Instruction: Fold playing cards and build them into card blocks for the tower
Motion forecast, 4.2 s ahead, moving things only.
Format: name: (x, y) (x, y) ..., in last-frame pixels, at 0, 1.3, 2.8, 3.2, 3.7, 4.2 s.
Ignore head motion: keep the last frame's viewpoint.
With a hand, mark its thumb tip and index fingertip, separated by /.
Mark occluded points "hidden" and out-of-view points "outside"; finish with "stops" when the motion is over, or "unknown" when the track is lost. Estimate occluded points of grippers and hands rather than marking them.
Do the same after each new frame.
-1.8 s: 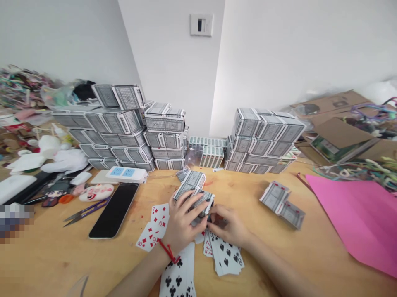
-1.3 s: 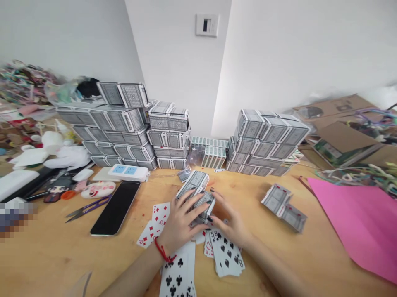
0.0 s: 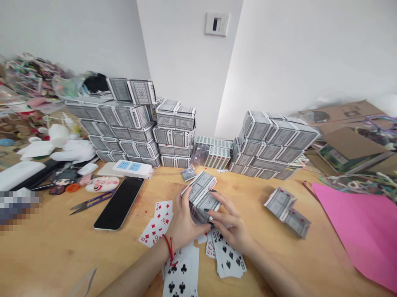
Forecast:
grey folded playing-card block: (203, 197) (203, 198) (208, 200) stops
left hand: (207, 223)/(191, 187) (208, 224)/(200, 194) (205, 230)/(204, 200) (209, 232)/(207, 203) (210, 232)/(208, 204) (210, 236)/(209, 206)
right hand: (215, 221)/(207, 214) (211, 225)/(221, 192) (223, 210)/(218, 208) (220, 219)/(214, 206) (219, 220)/(213, 207) (221, 222)/(213, 210)

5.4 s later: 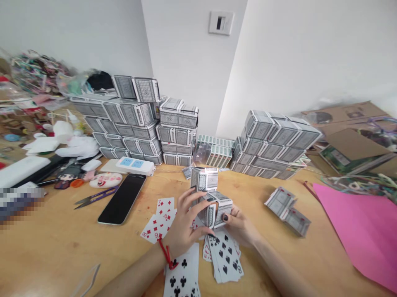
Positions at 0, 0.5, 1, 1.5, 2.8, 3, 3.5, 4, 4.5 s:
left hand: (213, 233)/(211, 203) (212, 234)/(211, 205) (214, 237)/(212, 206) (214, 240)/(214, 211) (216, 240)/(209, 209) (216, 239)/(210, 208) (216, 236)/(211, 206) (216, 237)/(213, 208) (216, 241)/(217, 217)
right hand: (223, 217)/(216, 208) (223, 218)/(216, 208) (222, 218)/(216, 206) (220, 220)/(215, 208) (221, 217)/(214, 203) (222, 217)/(216, 202) (223, 215)/(217, 203) (224, 216)/(217, 204) (229, 200)/(216, 200)

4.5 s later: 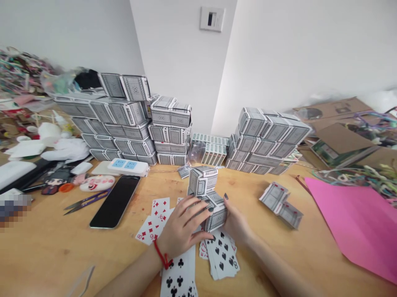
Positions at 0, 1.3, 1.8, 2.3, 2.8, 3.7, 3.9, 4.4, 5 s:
left hand: (211, 239)/(212, 215) (198, 204)/(193, 213) (197, 204)/(193, 214) (197, 202)/(195, 214) (197, 201)/(196, 213) (213, 225)/(208, 193) (211, 224)/(210, 196) (209, 222)/(210, 205) (209, 222)/(209, 205)
right hand: (224, 198)/(211, 199) (216, 207)/(213, 200) (217, 208)/(215, 195) (217, 205)/(216, 192) (217, 205)/(214, 191) (217, 203)/(215, 195) (216, 202)/(214, 193) (216, 201)/(215, 196) (217, 201)/(217, 197)

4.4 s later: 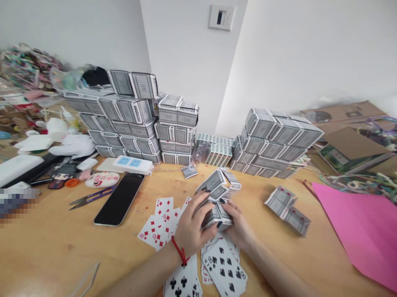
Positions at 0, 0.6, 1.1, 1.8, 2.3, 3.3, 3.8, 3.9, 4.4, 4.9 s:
grey folded playing-card block: (218, 199) (218, 199) (219, 199) (219, 199) (220, 198) (222, 199) (221, 198) (222, 198) (224, 197) (221, 191)
left hand: (214, 224)/(215, 206) (214, 224)/(214, 207) (214, 223)/(215, 207) (214, 222)/(214, 204) (212, 220)/(213, 204) (211, 222)/(216, 207) (212, 221)/(215, 205) (212, 221)/(216, 205) (208, 218)/(215, 198) (203, 209)/(208, 193)
right hand: (221, 203)/(220, 198) (223, 203)/(222, 199) (223, 203)/(222, 197) (223, 203)/(221, 194) (222, 202)/(221, 197) (224, 202)/(223, 196) (224, 201)/(222, 192) (224, 201)/(222, 192) (228, 200)/(224, 190) (217, 217)/(220, 193)

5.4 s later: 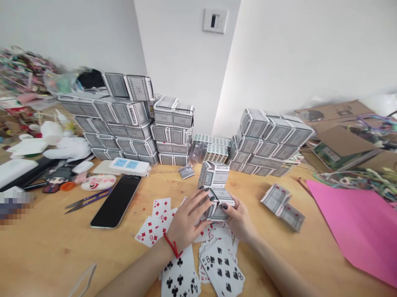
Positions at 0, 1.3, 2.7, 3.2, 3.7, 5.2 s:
grey folded playing-card block: (216, 192) (208, 209) (210, 212) (210, 213) (211, 212) (211, 208)
left hand: (209, 220)/(213, 203) (201, 209)/(190, 182) (194, 214)/(193, 191) (195, 214)/(194, 191) (195, 215)/(195, 192) (201, 209)/(192, 183)
right hand: (224, 206)/(219, 193) (217, 208)/(212, 199) (219, 202)/(217, 204) (219, 202)/(217, 204) (220, 202)/(215, 201) (220, 200)/(213, 196)

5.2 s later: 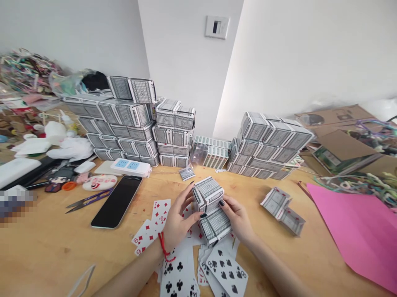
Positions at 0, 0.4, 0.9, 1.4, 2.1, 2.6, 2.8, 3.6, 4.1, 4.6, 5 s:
grey folded playing-card block: (211, 210) (210, 211) (210, 211) (210, 212) (211, 212) (209, 212) (209, 210) (207, 200) (208, 200) (205, 207) (204, 202)
left hand: (201, 211)/(193, 184) (200, 213)/(198, 190) (198, 209)/(199, 191) (200, 211)/(204, 200) (200, 210)/(194, 188) (197, 210)/(204, 198) (195, 209)/(200, 196) (187, 202)/(183, 192) (189, 204)/(185, 193) (197, 221)/(190, 184) (197, 218)/(198, 195)
right hand: (220, 202)/(213, 198) (222, 209)/(215, 193) (223, 210)/(215, 197) (221, 210)/(213, 203) (220, 210)/(214, 205) (223, 210)/(214, 197) (229, 208)/(222, 190) (211, 220)/(228, 192) (218, 216)/(229, 194) (210, 230)/(224, 196) (210, 223)/(216, 202)

